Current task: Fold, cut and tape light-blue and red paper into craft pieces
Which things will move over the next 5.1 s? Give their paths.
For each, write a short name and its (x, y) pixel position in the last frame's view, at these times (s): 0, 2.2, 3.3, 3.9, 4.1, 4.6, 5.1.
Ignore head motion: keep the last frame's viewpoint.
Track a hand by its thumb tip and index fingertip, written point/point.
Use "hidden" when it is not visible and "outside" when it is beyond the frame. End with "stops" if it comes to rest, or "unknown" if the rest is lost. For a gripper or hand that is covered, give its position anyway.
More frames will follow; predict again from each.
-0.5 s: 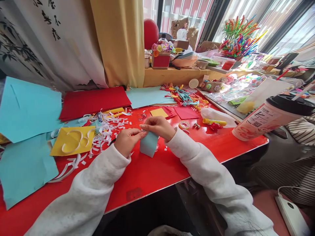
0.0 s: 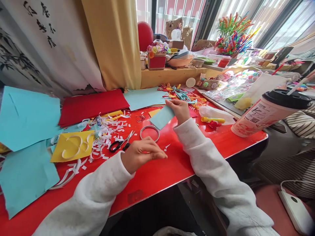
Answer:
small light-blue folding paper: (162, 117) (150, 142) (147, 147) (149, 150) (149, 149) (151, 152) (150, 152)
left hand: (162, 154)/(165, 154) (143, 132)/(140, 121) (146, 133)/(147, 134) (147, 135)/(147, 141) (148, 137)/(147, 139) (151, 140)/(150, 141) (151, 142)/(150, 142)
right hand: (162, 103)/(162, 108) (146, 123)/(149, 128) (145, 127)/(146, 130) (149, 131)/(148, 133) (149, 131)/(149, 134) (151, 134)/(149, 136) (150, 134)/(148, 135)

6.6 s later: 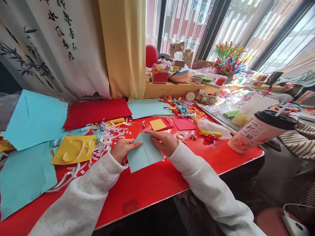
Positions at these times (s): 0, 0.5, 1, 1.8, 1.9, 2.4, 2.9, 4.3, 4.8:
small light-blue folding paper: (145, 152) (145, 153) (144, 153) (144, 155) (144, 155) (143, 152) (142, 153) (144, 156) (141, 162)
right hand: (152, 139)/(144, 132) (151, 135)/(140, 137) (156, 126)/(143, 133) (144, 148)/(137, 140) (143, 148)/(138, 139) (151, 131)/(142, 133) (145, 145)/(142, 146) (146, 152)/(146, 152) (143, 149)/(153, 153)

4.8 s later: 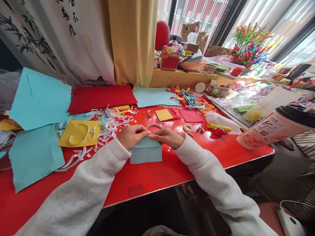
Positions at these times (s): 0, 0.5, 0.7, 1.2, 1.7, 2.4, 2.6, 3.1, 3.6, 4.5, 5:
small light-blue folding paper: (147, 150) (141, 139) (143, 145) (147, 138) (146, 135) (148, 143) (147, 143) (148, 144) (148, 144) (152, 142) (151, 144)
left hand: (151, 132)/(148, 135) (142, 123)/(140, 126) (146, 127)/(144, 131) (145, 125)/(143, 123) (142, 121)/(140, 118) (148, 130)/(150, 123) (150, 132)/(152, 125) (151, 135)/(154, 127) (151, 135)/(153, 126) (152, 129)/(154, 131) (153, 134)/(153, 135)
right hand: (151, 137)/(160, 142) (155, 141)/(146, 132) (148, 134)/(148, 137) (155, 125)/(153, 128) (159, 125)/(156, 126) (158, 128)/(155, 129) (158, 128)/(153, 129) (157, 129)/(153, 127) (157, 128)/(154, 128) (156, 125)/(157, 131) (155, 134)/(156, 133)

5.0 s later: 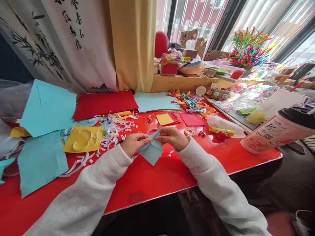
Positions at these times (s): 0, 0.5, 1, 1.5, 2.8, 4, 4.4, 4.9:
small light-blue folding paper: (152, 149) (152, 152) (153, 151) (156, 146) (154, 122) (161, 130) (161, 127) (162, 126)
left hand: (153, 139)/(153, 140) (154, 141)/(153, 141) (155, 140)/(154, 141) (155, 142)/(155, 143) (144, 129)/(144, 130) (148, 138)/(153, 130) (149, 133)/(149, 137) (150, 133)/(150, 140)
right hand: (155, 139)/(156, 138) (156, 134)/(155, 138) (162, 122)/(162, 131) (159, 127)/(160, 131) (147, 131)/(147, 136) (153, 129)/(150, 135) (153, 129)/(151, 138) (155, 127)/(153, 135)

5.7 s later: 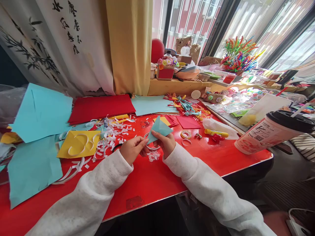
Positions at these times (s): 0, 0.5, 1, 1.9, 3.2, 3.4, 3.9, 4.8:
small light-blue folding paper: (159, 129) (158, 130) (150, 129) (136, 145) (148, 150) (148, 155) (146, 152) (150, 154)
left hand: (149, 140)/(148, 146) (152, 144)/(148, 150) (148, 139)/(145, 140) (136, 130)/(133, 118) (147, 142)/(144, 136) (145, 137)/(143, 137) (141, 133)/(140, 135) (142, 135)/(142, 139)
right hand: (153, 131)/(153, 137) (159, 126)/(153, 133) (149, 135)/(149, 140) (143, 149)/(147, 152) (145, 145)/(152, 147) (143, 150)/(152, 150) (141, 147)/(152, 151) (144, 144)/(142, 148)

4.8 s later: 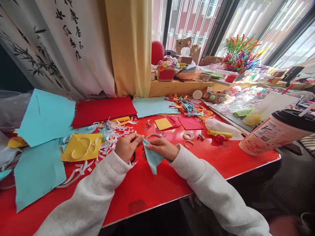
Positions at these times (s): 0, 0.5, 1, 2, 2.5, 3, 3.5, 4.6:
small light-blue folding paper: (153, 157) (152, 155) (147, 152) (147, 143) (146, 147) (142, 147) (151, 153) (148, 156)
left hand: (144, 138)/(144, 142) (144, 136)/(143, 134) (142, 134)/(141, 134) (147, 140)/(144, 134) (150, 142)/(147, 142) (145, 138)/(142, 140) (150, 141)/(147, 141) (145, 138)/(144, 136)
right hand: (146, 147)/(144, 151) (146, 144)/(145, 148) (148, 140)/(142, 144) (149, 142)/(148, 145) (147, 147)/(153, 149) (150, 153)/(153, 155) (150, 142)/(151, 144) (148, 152)/(150, 150)

